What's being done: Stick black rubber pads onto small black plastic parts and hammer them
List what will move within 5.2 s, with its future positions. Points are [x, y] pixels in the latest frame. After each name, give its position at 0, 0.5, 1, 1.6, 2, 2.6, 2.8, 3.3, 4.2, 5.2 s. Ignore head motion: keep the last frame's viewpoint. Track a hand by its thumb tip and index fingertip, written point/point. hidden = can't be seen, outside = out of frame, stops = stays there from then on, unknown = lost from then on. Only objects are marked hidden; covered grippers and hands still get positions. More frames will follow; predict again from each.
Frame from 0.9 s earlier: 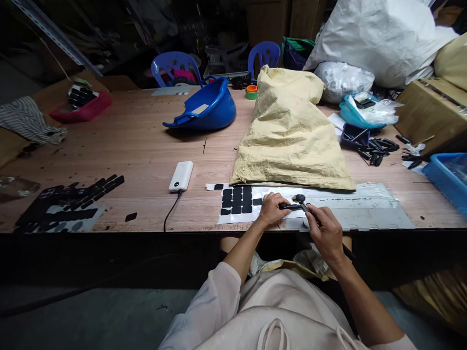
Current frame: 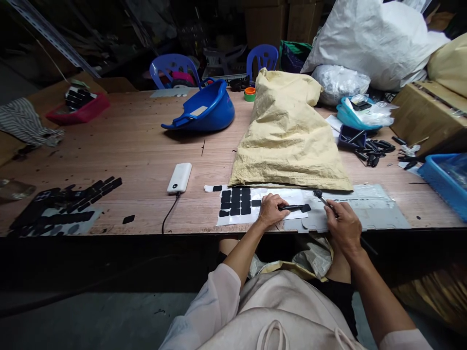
small metal hammer with black handle: [339, 216] [347, 211] [348, 211] [348, 212] [348, 212] [348, 213] [348, 212] [320, 222] [328, 219] [344, 212]
left hand: [287, 211]/[288, 208] [289, 215]/[289, 211] [282, 259]/[285, 255] [292, 178]/[295, 177] [302, 181]/[298, 183] [287, 212]/[288, 206] [289, 211]/[289, 204] [288, 210]/[288, 206] [288, 210]/[289, 206] [287, 261]/[290, 255]
right hand: [327, 206]/[325, 201] [334, 203]/[332, 199] [334, 203]/[332, 198] [334, 204]/[332, 199] [334, 203]/[332, 199] [333, 203]/[332, 199] [333, 202]/[331, 198] [312, 212]/[307, 206] [318, 209]/[314, 202] [327, 204]/[325, 200]

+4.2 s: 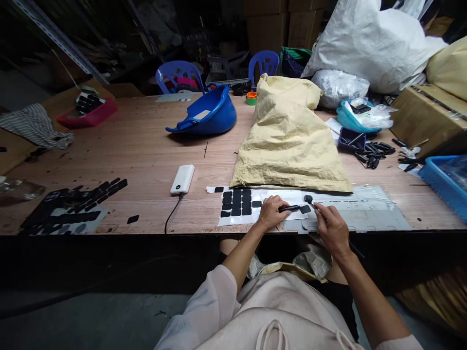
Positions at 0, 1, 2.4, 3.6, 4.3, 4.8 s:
small metal hammer with black handle: [327, 220] [343, 214] [342, 215] [316, 222] [318, 223] [339, 209]
left hand: [288, 212]/[289, 208] [287, 262]/[290, 257] [301, 184]/[298, 186] [285, 210]/[286, 206] stops
right hand: [317, 211]/[313, 203] [327, 205]/[325, 201] [326, 205]/[325, 202] [308, 213]/[302, 205] [308, 215]/[301, 204] [322, 201]/[320, 197]

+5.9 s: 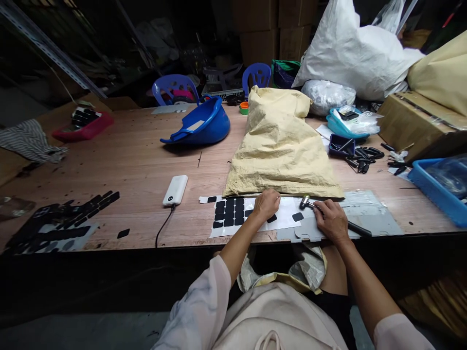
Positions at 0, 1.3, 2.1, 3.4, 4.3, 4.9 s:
small metal hammer with black handle: [333, 216] [333, 216] [318, 219] [337, 211] stops
small black plastic part: hidden [286, 205] [280, 213] [281, 215] hidden hidden
left hand: [278, 200]/[281, 200] [283, 211]/[281, 210] [282, 217]/[280, 213] [282, 218]/[281, 213] [278, 231]/[280, 231] [260, 188]/[257, 175]
right hand: [315, 207]/[314, 204] [315, 208]/[313, 205] [308, 209]/[304, 204] [317, 204]/[313, 201] stops

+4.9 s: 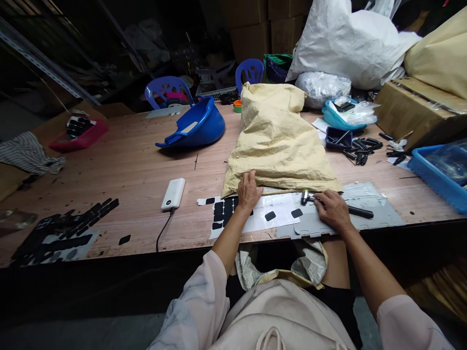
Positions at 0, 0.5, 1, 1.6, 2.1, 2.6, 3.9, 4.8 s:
small metal hammer with black handle: [335, 205] [335, 205] [335, 205] [335, 205] [335, 205] [311, 220] [332, 207] [330, 207]
left hand: [258, 186]/[254, 174] [258, 173]/[259, 168] [262, 176]/[261, 177] [258, 186]/[258, 183] [278, 210]/[280, 205] [280, 213]/[280, 209] [280, 213]/[280, 209] [282, 218]/[282, 217]
right hand: [315, 199]/[313, 197] [315, 199]/[313, 197] [315, 200]/[313, 198] [315, 199]/[313, 197] [315, 199]/[313, 196] [297, 211]/[290, 203] [311, 199]/[308, 196] [310, 200]/[308, 196]

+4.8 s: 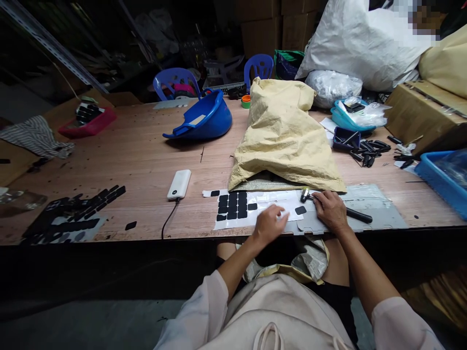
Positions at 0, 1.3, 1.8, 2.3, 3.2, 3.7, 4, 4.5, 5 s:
small metal hammer with black handle: [334, 207] [333, 209] [311, 219] [327, 213] [336, 207] stops
small black plastic part: hidden [285, 207] [280, 205] [284, 206] [292, 226] hidden hidden hidden hidden
left hand: [285, 214]/[285, 214] [281, 210]/[282, 206] [282, 210]/[282, 206] [282, 210]/[282, 206] [290, 231]/[288, 226] [281, 262]/[285, 256] [273, 195]/[276, 198] [275, 170]/[274, 166] [278, 174]/[275, 172]
right hand: [314, 199]/[312, 195] [313, 198]/[309, 194] [294, 209]/[289, 203] [307, 201]/[304, 196] [315, 199]/[313, 195] stops

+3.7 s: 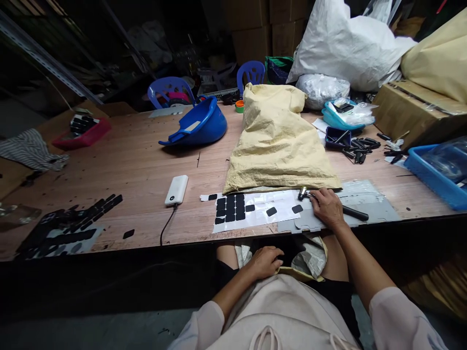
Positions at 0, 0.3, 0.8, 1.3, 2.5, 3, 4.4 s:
small metal hammer with black handle: [332, 204] [332, 205] [332, 205] [331, 205] [317, 213] [309, 219] [332, 203]
small black plastic part: hidden hidden hidden hidden [278, 206] [276, 206] [284, 219]
left hand: [281, 261]/[285, 255] [270, 196]/[273, 198] [271, 171]/[270, 167] [274, 175]/[271, 172] [280, 210]/[278, 205] [280, 209]/[279, 206] [286, 225]/[285, 221]
right hand: [311, 197]/[309, 193] [311, 197]/[309, 194] [311, 197]/[309, 195] [311, 197]/[309, 195] [301, 203]/[296, 198] [290, 209]/[284, 202] [311, 196]/[309, 194]

